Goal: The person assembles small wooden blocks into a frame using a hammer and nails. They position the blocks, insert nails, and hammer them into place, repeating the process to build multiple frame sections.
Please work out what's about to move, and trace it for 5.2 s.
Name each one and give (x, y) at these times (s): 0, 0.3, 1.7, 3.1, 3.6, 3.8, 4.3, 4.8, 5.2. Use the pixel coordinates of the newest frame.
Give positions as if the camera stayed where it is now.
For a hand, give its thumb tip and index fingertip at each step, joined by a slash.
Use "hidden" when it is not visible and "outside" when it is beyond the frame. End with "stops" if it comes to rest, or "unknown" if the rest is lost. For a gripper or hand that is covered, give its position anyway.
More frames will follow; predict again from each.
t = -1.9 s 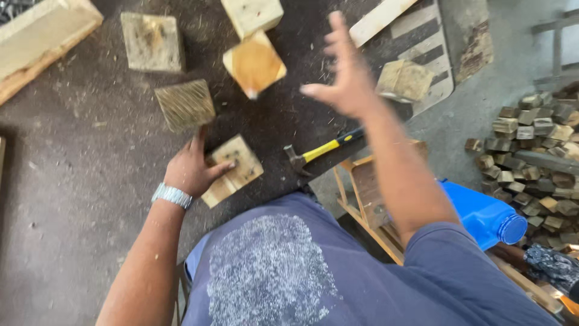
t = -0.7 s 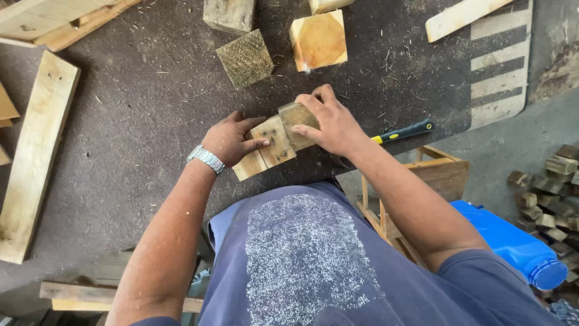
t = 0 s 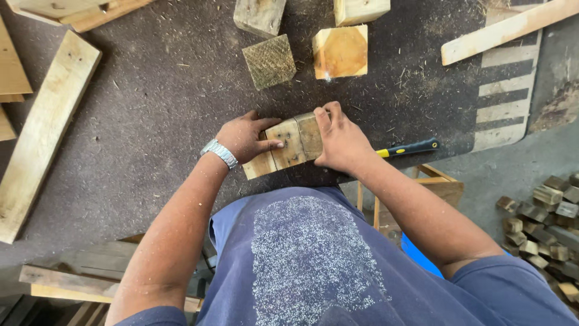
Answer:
weathered wooden block with white patches: (310, 134) (311, 135) (313, 140) (322, 107) (261, 91) (271, 98) stops
grey wooden block with rough dark end: (269, 62) (269, 62) (269, 62) (248, 86) (207, 87) (206, 86) (192, 51) (176, 69) (187, 40)
grey wooden block with brown stain: (260, 15) (260, 15) (260, 15) (260, 15) (260, 15) (260, 15) (235, 35) (239, 37) (242, 38)
left hand: (283, 146)/(278, 120) (284, 145)/(278, 119) (284, 145)/(278, 119) (244, 96)/(227, 74) (210, 85)/(196, 71) (209, 82)/(198, 71) (195, 44)/(180, 29) (188, 110)/(151, 56) (219, 54)/(165, 52)
right hand: (318, 162)/(319, 110) (317, 161)/(315, 106) (331, 161)/(302, 117) (337, 138)/(326, 75) (281, 117)/(254, 64) (278, 86)/(269, 32) (265, 61)/(226, 6) unknown

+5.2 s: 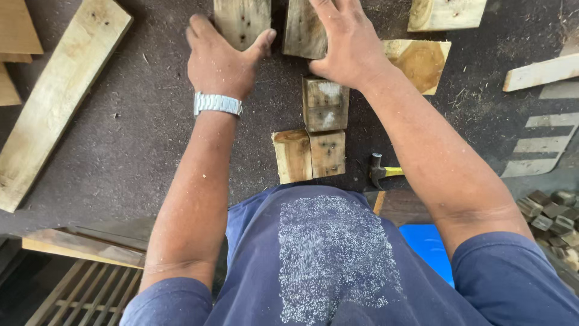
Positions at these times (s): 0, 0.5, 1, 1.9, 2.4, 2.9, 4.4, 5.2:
grey wooden block with rough dark end: (242, 22) (242, 20) (244, 22) (245, 22) (239, 24) (239, 40) (251, 46) (264, 43)
grey wooden block with brown stain: (306, 29) (292, 27) (296, 21) (295, 27) (297, 29) (297, 29) (300, 38) (299, 34)
left hand: (272, 40)/(207, 25) (275, 53)/(201, 7) (247, 61)/outside (248, 60)/outside (248, 67)/outside (241, 37)/(232, 9) (254, 81)/(236, 10) (264, 83)/outside
right hand: (315, 63)/outside (303, 65)/outside (306, 60)/outside (310, 62)/outside (306, 58)/outside (305, 59)/(295, 1) (306, 62)/(308, 12) (310, 68)/(320, 31)

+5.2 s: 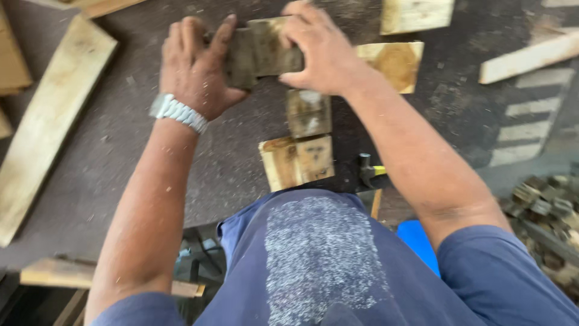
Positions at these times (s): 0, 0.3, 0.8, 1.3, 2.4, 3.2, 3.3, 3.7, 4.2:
grey wooden block with rough dark end: (237, 58) (241, 63) (247, 70) stops
cream wooden block: (417, 15) (399, 18) (315, 46) (360, 54) (335, 146) (351, 139) (372, 122) (361, 120) (340, 141)
left hand: (247, 94)/(233, 17) (265, 79)/(250, 10) (264, 82)/(248, 15) (272, 86)/(258, 22) (296, 165)/(283, 133) stops
right hand: (289, 76)/(295, 42) (392, 11)/outside (334, 66)/(299, 1) (363, 82)/(378, 18) (342, 171)/(332, 129) (357, 164)/(366, 121) (360, 152)/(406, 116) (386, 145)/(363, 104) (350, 170)/(347, 125)

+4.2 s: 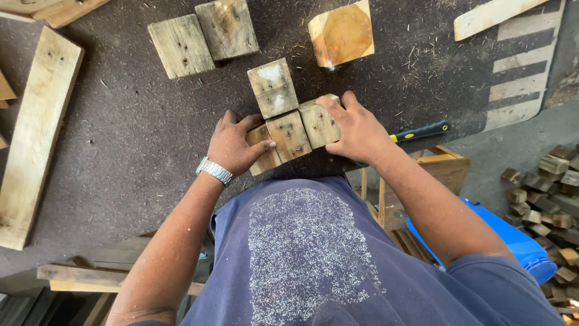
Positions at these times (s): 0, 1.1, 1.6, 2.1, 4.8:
weathered wooden block with white patches: (273, 88) (278, 78) (291, 8) hidden outside
grey wooden block with brown stain: (227, 28) (227, 28) (227, 28) (231, 15) hidden
orange chamfered wooden block: (342, 34) (342, 34) (342, 34) (342, 34) outside
left hand: (274, 146)/(260, 117) (229, 87)/(207, 48) (229, 65)/outside (225, 42)/(202, 19) (270, 28)/outside
right hand: (331, 147)/(320, 101) (283, 115)/(283, 43) (319, 14)/outside (312, 19)/(326, 2) (325, 20)/outside

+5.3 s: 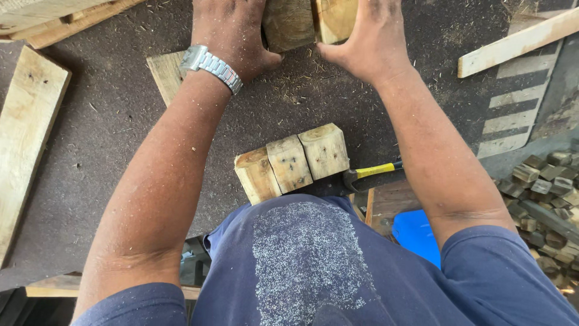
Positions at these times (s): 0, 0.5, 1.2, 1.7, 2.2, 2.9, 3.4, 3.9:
weathered wooden block with white patches: (289, 24) (290, 30) (312, 50) (294, 8) (299, 28) (307, 55) (293, 35) (293, 35)
orange chamfered wooden block: (336, 20) (346, 62) (347, 59) (341, 58) stops
right hand: (323, 50)/outside (341, 106)/(365, 29) (343, 92)/(354, 24) stops

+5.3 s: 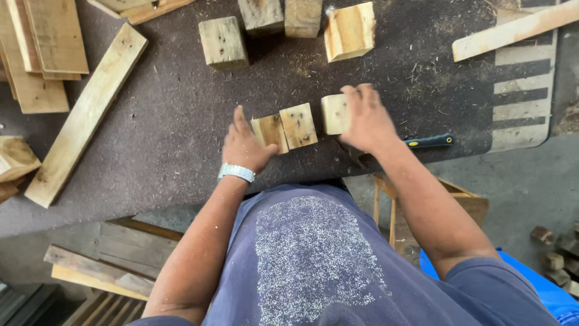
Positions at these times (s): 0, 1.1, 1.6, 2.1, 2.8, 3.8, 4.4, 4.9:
orange-streaked pale wooden block: (270, 134) (194, 162) (195, 177) (180, 179) (180, 179) (180, 179) hidden hidden
pale wooden block with dark nail holes: (299, 126) (299, 126) (299, 126) (266, 159) (261, 162) stops
cream wooden block: (337, 114) (290, 126) (322, 130) (345, 142) stops
hammer with yellow and black handle: (409, 144) (409, 144) (409, 144) (417, 159) (370, 137) (450, 135) (461, 99) (461, 99)
long pale wooden plank: (86, 115) (86, 115) (86, 115) (86, 115) (86, 115) (150, 112) outside outside
left hand: (280, 150)/(238, 107) (168, 178)/(184, 145) (211, 197)/(186, 158) (268, 180)/(262, 135) (157, 124)/(137, 107) (124, 131)/(104, 95) outside (348, 37)/(358, 28)
right hand: (342, 137)/(346, 85) (313, 142)/(278, 116) (331, 152)/(336, 108) (402, 161)/(406, 146) (367, 162)/(364, 121) (441, 141)/(447, 130) (535, 27)/(543, 9) outside

